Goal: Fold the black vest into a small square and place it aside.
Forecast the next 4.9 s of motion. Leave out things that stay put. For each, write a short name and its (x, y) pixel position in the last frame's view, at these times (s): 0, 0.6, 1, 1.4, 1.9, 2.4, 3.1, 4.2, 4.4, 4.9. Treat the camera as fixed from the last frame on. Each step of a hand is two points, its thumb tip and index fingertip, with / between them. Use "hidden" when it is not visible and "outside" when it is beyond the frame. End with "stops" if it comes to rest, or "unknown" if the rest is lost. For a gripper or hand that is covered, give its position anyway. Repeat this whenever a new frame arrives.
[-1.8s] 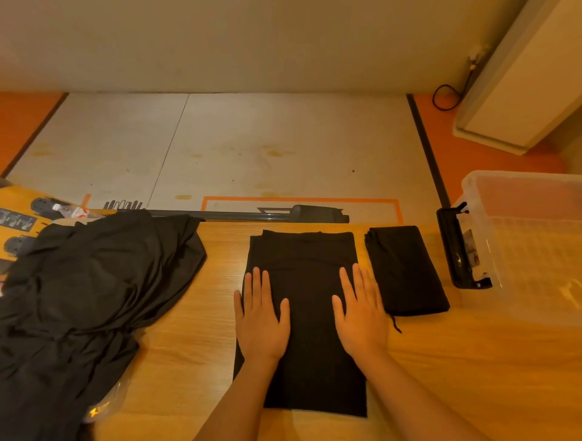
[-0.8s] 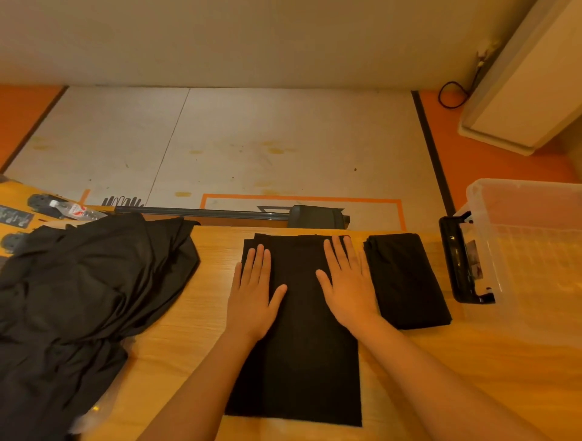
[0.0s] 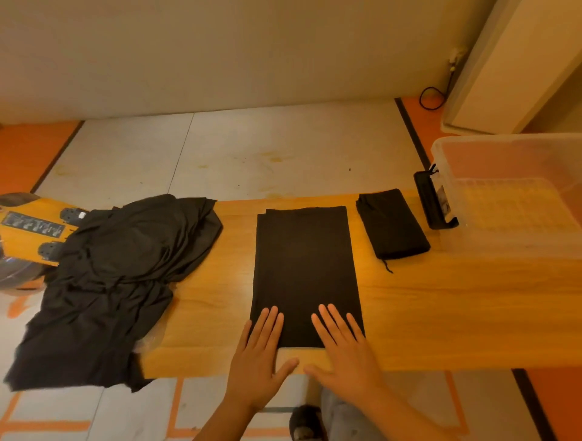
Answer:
black vest: (305, 275) (303, 308) (299, 298) (301, 278) stops
left hand: (296, 357)/(279, 318) (252, 411)/(277, 368) (255, 317)/(260, 316) (261, 250)/(262, 257) (260, 248)/(256, 249) (295, 266)/(289, 244) (263, 272)/(247, 247) (291, 276)/(281, 252) (285, 286)/(277, 266) (278, 297)/(268, 271)
right hand: (303, 366)/(319, 327) (356, 431)/(326, 367) (342, 312)/(338, 315) (326, 239)/(325, 246) (331, 239)/(332, 238) (296, 266)/(298, 250) (329, 248)/(335, 224) (302, 270)/(306, 249) (292, 282)/(295, 266) (323, 289)/(327, 264)

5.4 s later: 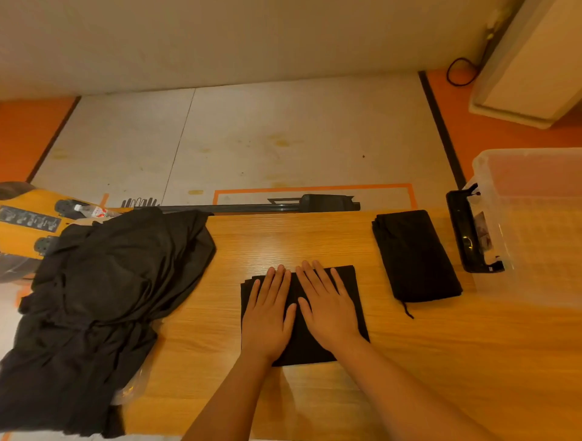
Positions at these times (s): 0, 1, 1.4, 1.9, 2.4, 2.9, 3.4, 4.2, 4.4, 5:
black vest: (303, 315) (307, 317) (314, 338) (311, 364) (318, 387) (318, 373) (317, 353) (313, 351) (312, 350) (313, 359)
left hand: (292, 300)/(286, 271) (303, 367)/(295, 333) (267, 341)/(276, 303) (282, 435)/(311, 394) outside/(316, 436) (286, 367)/(292, 365) (288, 325)/(287, 327) (275, 324)/(272, 327) (275, 323)/(271, 327) (282, 334)/(288, 327)
right hand: (302, 296)/(305, 272) (308, 349)/(310, 324) (291, 392)/(306, 359) outside/(328, 386) outside/(339, 421) (344, 370)/(338, 350) (348, 325)/(356, 309) (353, 323)/(364, 307) (353, 323)/(365, 312) (328, 327)/(329, 319)

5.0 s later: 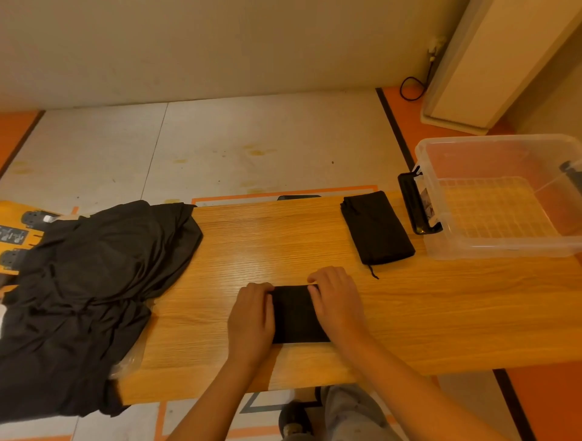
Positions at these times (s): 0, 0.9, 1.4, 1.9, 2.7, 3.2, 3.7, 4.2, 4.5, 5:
black vest: (296, 314) (295, 311) (300, 313) (301, 316) (302, 359) (311, 366) (314, 318) (361, 235) (388, 210) (391, 213)
left hand: (269, 294)/(274, 289) (279, 313)/(270, 281) (291, 320)/(285, 292) (288, 352)/(278, 300) (275, 399)/(287, 360) (280, 351)/(277, 350) (289, 292)/(283, 305) (335, 207)/(336, 212) (368, 183)/(368, 186) (371, 192)/(369, 187)
right hand: (308, 288)/(308, 280) (305, 310)/(310, 282) (300, 320)/(299, 302) (312, 356)/(313, 303) (334, 423)/(309, 359) (331, 357)/(323, 344) (328, 312)/(345, 298) (372, 250)/(390, 242) (396, 229)/(415, 231) (394, 236)/(408, 239)

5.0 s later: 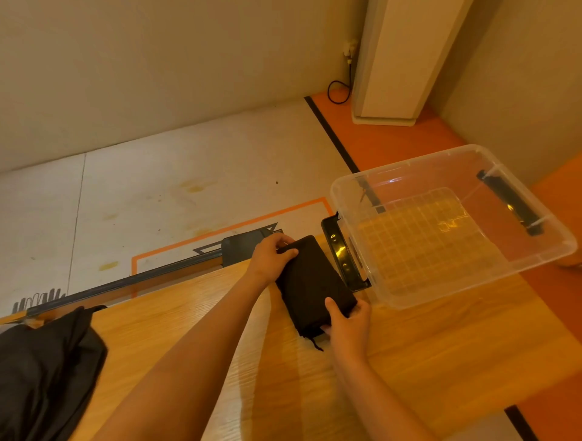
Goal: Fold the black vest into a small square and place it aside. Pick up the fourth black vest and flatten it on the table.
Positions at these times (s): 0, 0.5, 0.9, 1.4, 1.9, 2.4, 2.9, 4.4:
black vest: (314, 283) (315, 287) (311, 288) (311, 285) (310, 281) (309, 263) (315, 267) (315, 267)
left hand: (295, 249)/(293, 242) (294, 242)/(281, 234) (312, 272)/(319, 246) (312, 272)/(317, 246) (294, 287)/(273, 265) (289, 270)/(268, 248) (153, 338)/(121, 310) outside
right hand: (327, 300)/(345, 295) (336, 306)/(345, 321) (303, 296)/(316, 271) (303, 300)/(318, 273) (306, 318)/(312, 286) (299, 286)/(312, 269) (188, 334)/(202, 291) outside

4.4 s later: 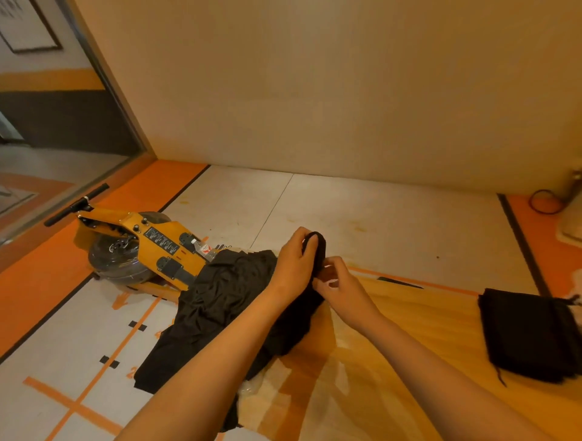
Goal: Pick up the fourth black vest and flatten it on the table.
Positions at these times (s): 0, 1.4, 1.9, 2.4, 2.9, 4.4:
black vest: (298, 300) (474, 174) (480, 155) (417, 184) (386, 168) (416, 290)
left hand: (314, 235)/(315, 246) (468, 87)/(451, 64) (381, 61)/(376, 64) (285, 38)/(295, 33) (232, 63)/(239, 62) (441, 175)/(437, 180)
right hand: (311, 276)/(315, 267) outside outside (549, 158)/(556, 154) (571, 164)/(570, 159) (432, 200)/(424, 205)

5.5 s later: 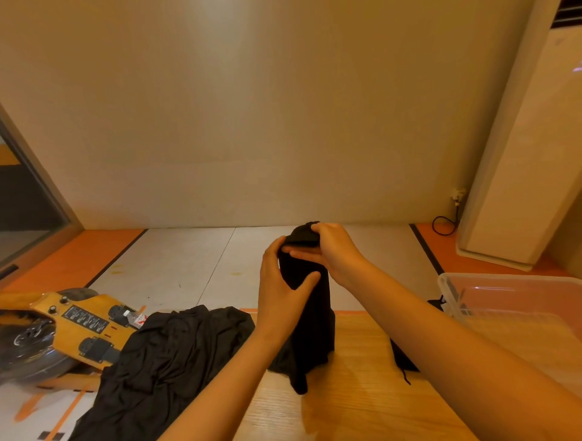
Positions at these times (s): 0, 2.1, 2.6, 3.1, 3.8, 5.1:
black vest: (309, 314) hidden (310, 181) (300, 269) (297, 361) (327, 440)

